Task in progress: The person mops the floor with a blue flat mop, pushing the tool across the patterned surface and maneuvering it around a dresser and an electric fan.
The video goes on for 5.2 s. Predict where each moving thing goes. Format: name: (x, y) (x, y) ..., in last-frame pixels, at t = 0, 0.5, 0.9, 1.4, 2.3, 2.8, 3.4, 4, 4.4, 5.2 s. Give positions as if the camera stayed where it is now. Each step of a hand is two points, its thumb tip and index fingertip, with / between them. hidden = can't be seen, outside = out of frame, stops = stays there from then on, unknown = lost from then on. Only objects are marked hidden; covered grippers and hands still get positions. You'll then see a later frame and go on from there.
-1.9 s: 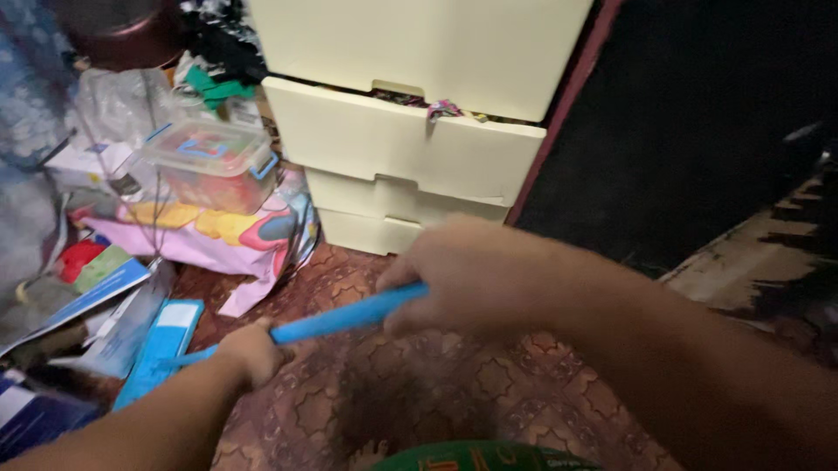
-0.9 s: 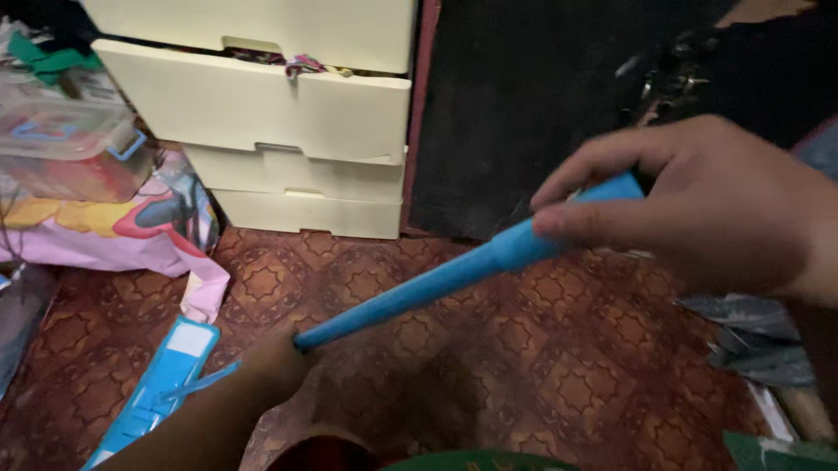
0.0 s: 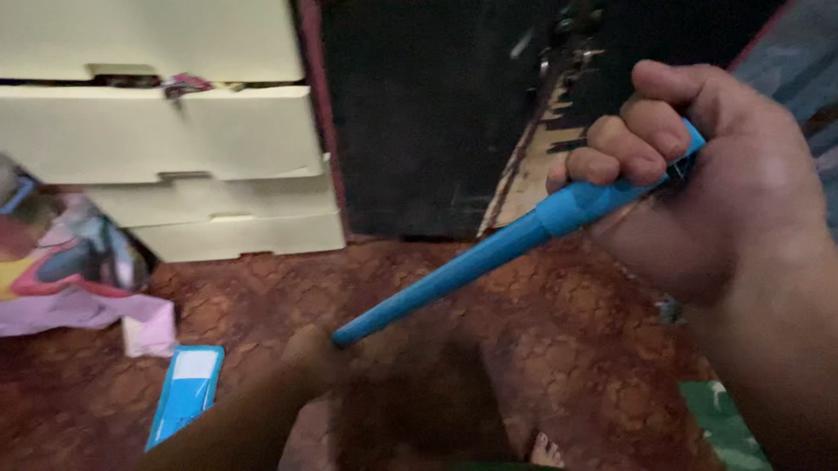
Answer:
blue flat mop: (359, 327) (614, 239) (725, 228) (537, 210) (583, 185) (837, 170) (710, 205) (538, 256) (627, 226) (627, 227)
left hand: (351, 354)/(330, 353) (544, 270)/(534, 272) (674, 265)/(640, 261) (478, 256)/(456, 254) (517, 232)/(493, 223) (795, 203)/(763, 198) (648, 247)/(627, 247) (492, 287)/(466, 280) (595, 262)/(561, 269) (578, 262)/(555, 267)
right hand: (667, 70)/(696, 146) outside outside (795, 50)/(804, 91) outside outside outside (699, 152)/(718, 178) (809, 79)/outside (830, 98)/outside

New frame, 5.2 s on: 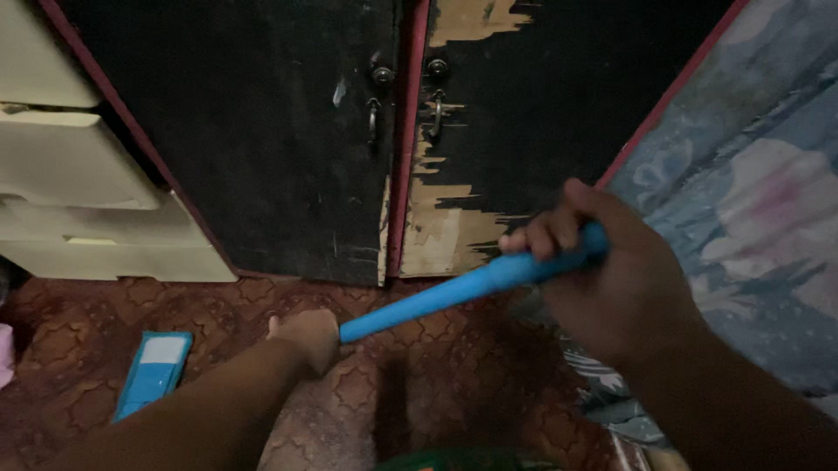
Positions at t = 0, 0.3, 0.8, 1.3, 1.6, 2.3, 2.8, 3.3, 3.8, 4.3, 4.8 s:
blue flat mop: (361, 327) (330, 329) (260, 374) (168, 340) (105, 282) outside outside outside outside outside outside
left hand: (358, 351)/(336, 352) (324, 356)/(309, 347) (260, 389)/(257, 383) (183, 359)/(180, 345) (136, 323)/(132, 304) outside outside outside outside outside outside
right hand: (580, 191)/(586, 234) (510, 245)/(511, 256) (381, 410)/(399, 370) (266, 337)/(293, 328) (127, 272)/(161, 265) outside outside outside outside outside outside

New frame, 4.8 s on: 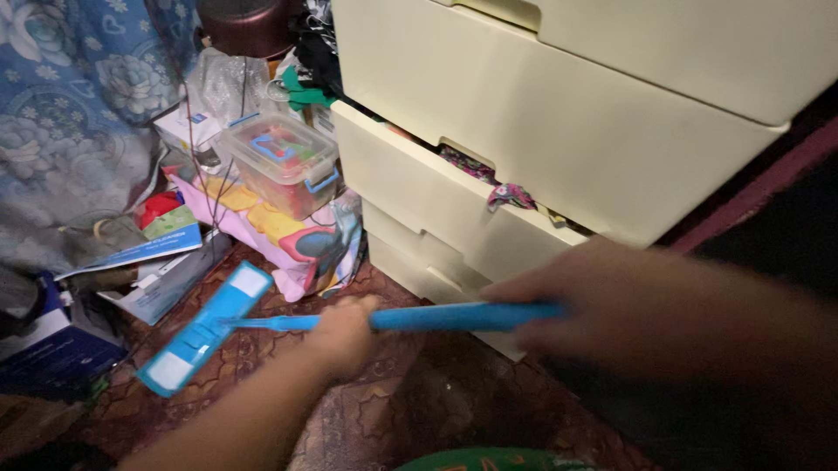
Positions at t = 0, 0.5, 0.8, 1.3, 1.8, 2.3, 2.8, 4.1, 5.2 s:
blue flat mop: (388, 319) (326, 331) (372, 332) (336, 374) (356, 373) (471, 342) (394, 358) (444, 344) (364, 343)
left hand: (386, 340)/(373, 321) (328, 347)/(322, 333) (373, 350)/(357, 340) (316, 382)/(321, 375) (355, 387)/(344, 376) (463, 364)/(453, 349) (387, 374)/(371, 343) (433, 355)/(425, 338) (364, 356)/(353, 341)
right hand: (515, 348)/(486, 312) (427, 369)/(398, 337) (550, 334)/(507, 298) (494, 404)/(460, 345) (508, 413)/(458, 358) (707, 380)/(647, 318) (483, 412)/(460, 364) (537, 404)/(517, 357) (452, 406)/(415, 371)

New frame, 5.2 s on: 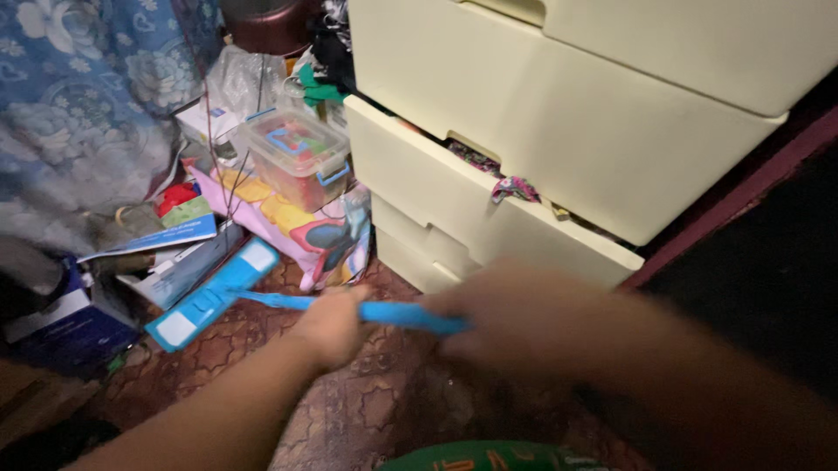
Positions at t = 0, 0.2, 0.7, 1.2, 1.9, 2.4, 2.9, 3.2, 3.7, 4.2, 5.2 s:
blue flat mop: (376, 311) (434, 307) (348, 311) (436, 306) (446, 305) (365, 312) (450, 314) (507, 313) (376, 320) (425, 316) (390, 301)
left hand: (374, 330)/(365, 316) (443, 327)/(426, 320) (350, 326)/(341, 302) (440, 323)/(433, 319) (450, 322)/(440, 318) (365, 333)/(353, 319) (459, 335)/(445, 325) (514, 339)/(499, 330) (368, 338)/(358, 317) (432, 334)/(406, 319) (383, 324)/(373, 286)
right hand: (454, 359)/(423, 330) (572, 336)/(536, 297) (418, 356)/(394, 341) (580, 321)/(561, 285) (607, 322)/(568, 285) (455, 336)/(440, 307) (604, 323)/(570, 297) (690, 307)/(684, 284) (492, 359)/(485, 348) (584, 344)/(565, 321) (476, 349)/(462, 322)

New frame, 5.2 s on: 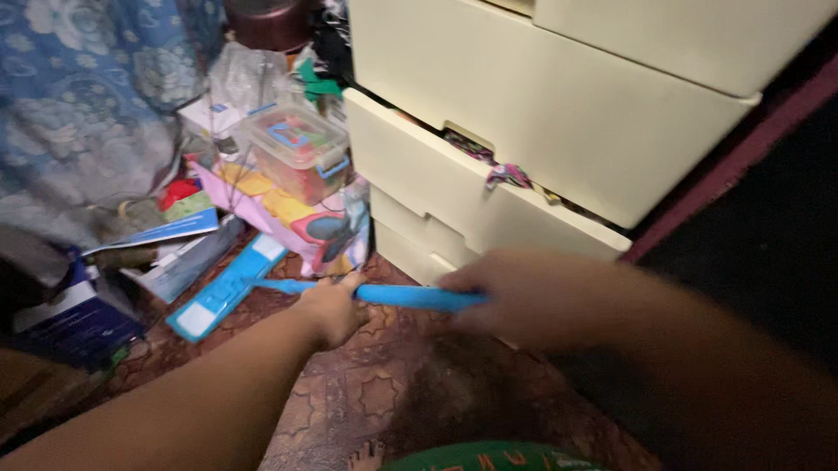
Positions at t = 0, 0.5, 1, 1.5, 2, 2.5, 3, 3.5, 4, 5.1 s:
blue flat mop: (373, 293) (541, 320) (504, 294) (432, 301) (386, 311) (397, 306) (400, 323) (369, 316) (397, 322) (352, 309)
left hand: (371, 317)/(360, 280) (529, 345)/(512, 328) (501, 315)/(484, 306) (429, 322)/(419, 307) (383, 333)/(370, 317) (398, 326)/(381, 300) (389, 341)/(376, 311) (377, 335)/(360, 311) (382, 350)/(387, 313) (330, 329)/(329, 320)
right hand: (453, 333)/(441, 308) outside/(806, 306) (833, 239)/(781, 200) (658, 284)/(653, 261) (443, 338)/(447, 317) (527, 316)/(525, 295) (568, 366)/(562, 328) (399, 346)/(393, 327) (525, 361)/(500, 330) (513, 347)/(509, 322)

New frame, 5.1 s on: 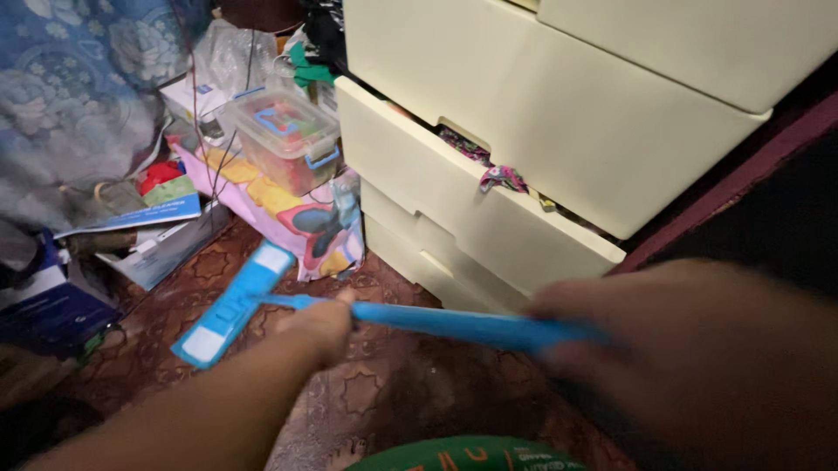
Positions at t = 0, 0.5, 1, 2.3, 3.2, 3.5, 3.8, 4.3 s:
blue flat mop: (372, 311) (408, 288) (430, 303) (407, 318) (390, 308) (395, 302) (487, 280) (429, 287)
left hand: (343, 328)/(342, 318) (399, 299)/(387, 287) (421, 317)/(408, 294) (403, 339)/(397, 299) (391, 327)/(372, 312) (394, 319)/(378, 306) (480, 310)/(462, 298) (418, 304)/(410, 289)
right hand: (549, 366)/(541, 338) (489, 317)/(490, 310) (510, 341)/(502, 320) (484, 381)/(455, 349) (471, 342)/(472, 314) (461, 333)/(455, 308) (608, 294)/(603, 263) (508, 310)/(512, 286)

